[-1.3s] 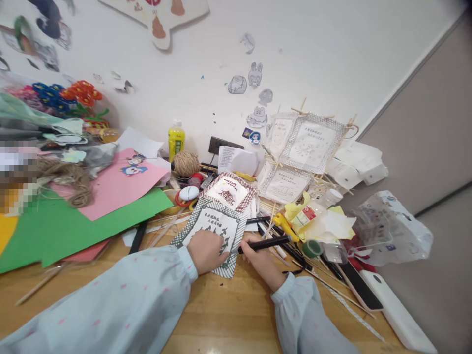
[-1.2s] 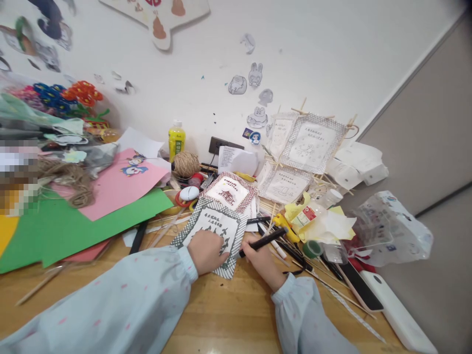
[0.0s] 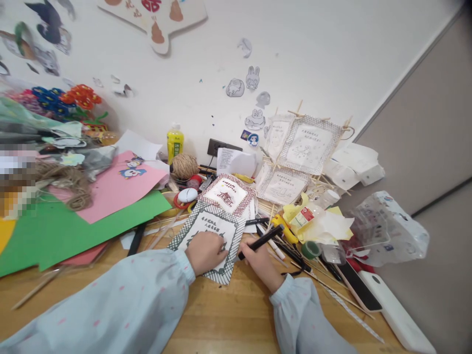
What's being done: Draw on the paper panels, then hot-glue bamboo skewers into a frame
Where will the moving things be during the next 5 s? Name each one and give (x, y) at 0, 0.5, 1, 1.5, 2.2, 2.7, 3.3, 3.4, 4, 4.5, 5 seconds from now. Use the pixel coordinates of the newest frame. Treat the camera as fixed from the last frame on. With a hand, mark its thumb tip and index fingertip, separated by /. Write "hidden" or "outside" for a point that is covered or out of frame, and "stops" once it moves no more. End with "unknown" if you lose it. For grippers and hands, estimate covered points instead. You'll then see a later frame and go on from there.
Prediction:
green-bordered paper panel: (208, 240) (207, 245) (207, 244) (207, 246) (205, 249) (205, 250) (205, 250) (205, 250) (205, 253) (203, 257) (202, 257)

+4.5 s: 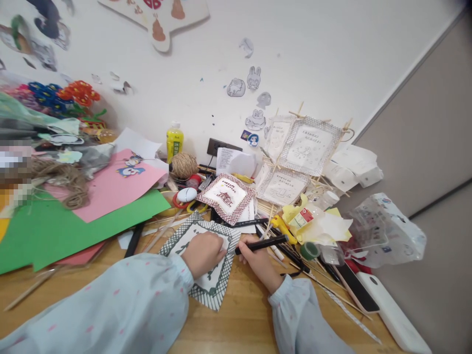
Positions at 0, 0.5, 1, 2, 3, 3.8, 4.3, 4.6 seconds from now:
green-bordered paper panel: (201, 257) (201, 257) (201, 258) (200, 261) (200, 262) (199, 265) (199, 263) (201, 266)
black marker pen: (261, 245) (259, 241) (259, 245) (260, 241) (262, 239) (261, 238) (273, 237) (279, 239)
left hand: (225, 248)/(216, 254) (225, 247)/(217, 252) (224, 248)/(216, 253) (224, 248)/(216, 255) (224, 250)/(215, 257) (225, 251)/(214, 258) (227, 260)/(228, 250) (229, 260)/(231, 239)
right hand: (239, 243)/(241, 252) (241, 243)/(241, 255) (238, 243)/(240, 252) (240, 243)/(242, 255) (243, 240)/(242, 250) (243, 241)/(242, 252) (256, 232)/(252, 241) (263, 227)/(254, 230)

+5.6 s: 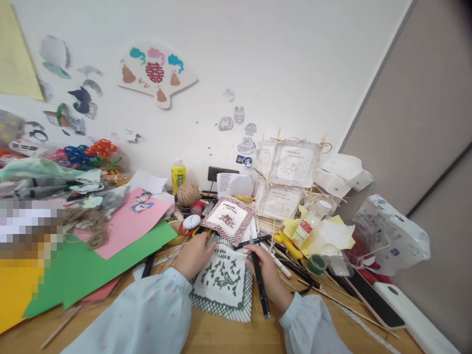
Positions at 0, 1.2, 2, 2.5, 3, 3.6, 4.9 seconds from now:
green-bordered paper panel: (224, 279) (224, 231) (228, 266) (249, 255) (244, 252) (248, 255) (254, 267)
black marker pen: (260, 282) (269, 262) (277, 260) (282, 257) (263, 289) (280, 263) (271, 258)
left hand: (213, 242)/(210, 243) (214, 226)/(210, 218) (225, 261)/(231, 252) (228, 253)/(233, 235) (222, 240)/(222, 231) (235, 281)/(237, 252) (233, 291)/(241, 269)
right hand: (248, 258)/(244, 248) (257, 248)/(258, 236) (260, 249)/(261, 232) (272, 244)/(280, 233) (241, 282)/(233, 268) (262, 251)/(251, 251) (256, 254)/(248, 263)

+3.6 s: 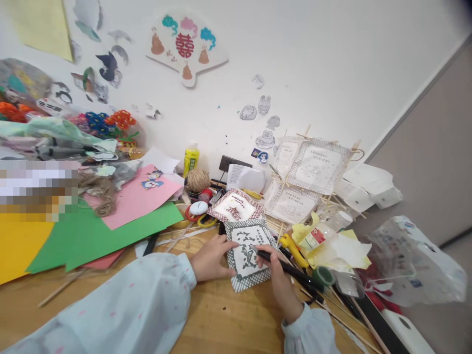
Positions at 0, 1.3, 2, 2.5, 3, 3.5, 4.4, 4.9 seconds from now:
green-bordered paper panel: (251, 253) (256, 266) stops
black marker pen: (288, 269) (276, 261) (265, 272) stops
left hand: (234, 277)/(239, 248) (231, 286)/(242, 266) (228, 297)/(242, 265) (229, 297)/(242, 264) (228, 303)/(242, 262) stops
right hand: (270, 253)/(257, 250) (261, 254)/(251, 261) (242, 269)/(243, 279) (245, 270)/(247, 279) (242, 271)/(242, 278) (246, 272)/(246, 281) (246, 276)/(245, 284) (247, 277)/(247, 285)

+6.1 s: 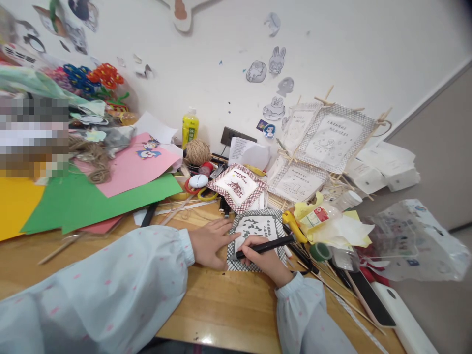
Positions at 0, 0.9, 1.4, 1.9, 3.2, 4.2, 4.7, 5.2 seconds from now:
green-bordered paper panel: (256, 240) (255, 240) (255, 239) (255, 238) (246, 218) (249, 216) (252, 207) (240, 223)
black marker pen: (265, 247) (264, 246) (265, 243) (263, 246) (292, 239) (306, 239) (303, 241) (296, 234)
left hand: (224, 272)/(239, 234) (224, 271)/(239, 234) (223, 271)/(239, 234) (226, 263)/(239, 233) (223, 207)/(228, 195) (232, 203)/(230, 204) (243, 227)/(244, 226) (222, 221)/(233, 217)
right hand: (241, 249)/(241, 255) (242, 250)/(242, 256) (243, 250)/(243, 257) (239, 252)/(240, 258) (280, 219)/(285, 210) (286, 219)/(287, 207) (285, 221)/(285, 211) (284, 221)/(289, 209)

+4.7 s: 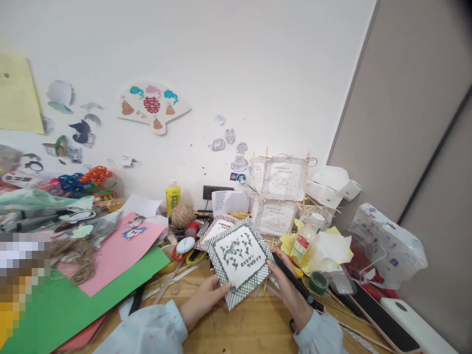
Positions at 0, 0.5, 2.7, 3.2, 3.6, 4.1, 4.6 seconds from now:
green-bordered paper panel: (240, 258) (232, 279) (225, 293) (221, 312) (237, 345) outside (244, 350)
black marker pen: (292, 278) (288, 272) (279, 280) (268, 288) (280, 287) (297, 285) (320, 267)
left hand: (234, 283)/(238, 282) (214, 284)/(224, 275) (208, 259)/(206, 252) (215, 270)/(213, 264) (222, 298)/(228, 288) (225, 305)/(232, 296) (229, 292)/(227, 295)
right hand: (271, 262)/(270, 252) (273, 262)/(276, 247) (254, 277)/(257, 260) (251, 278)/(255, 265) unknown

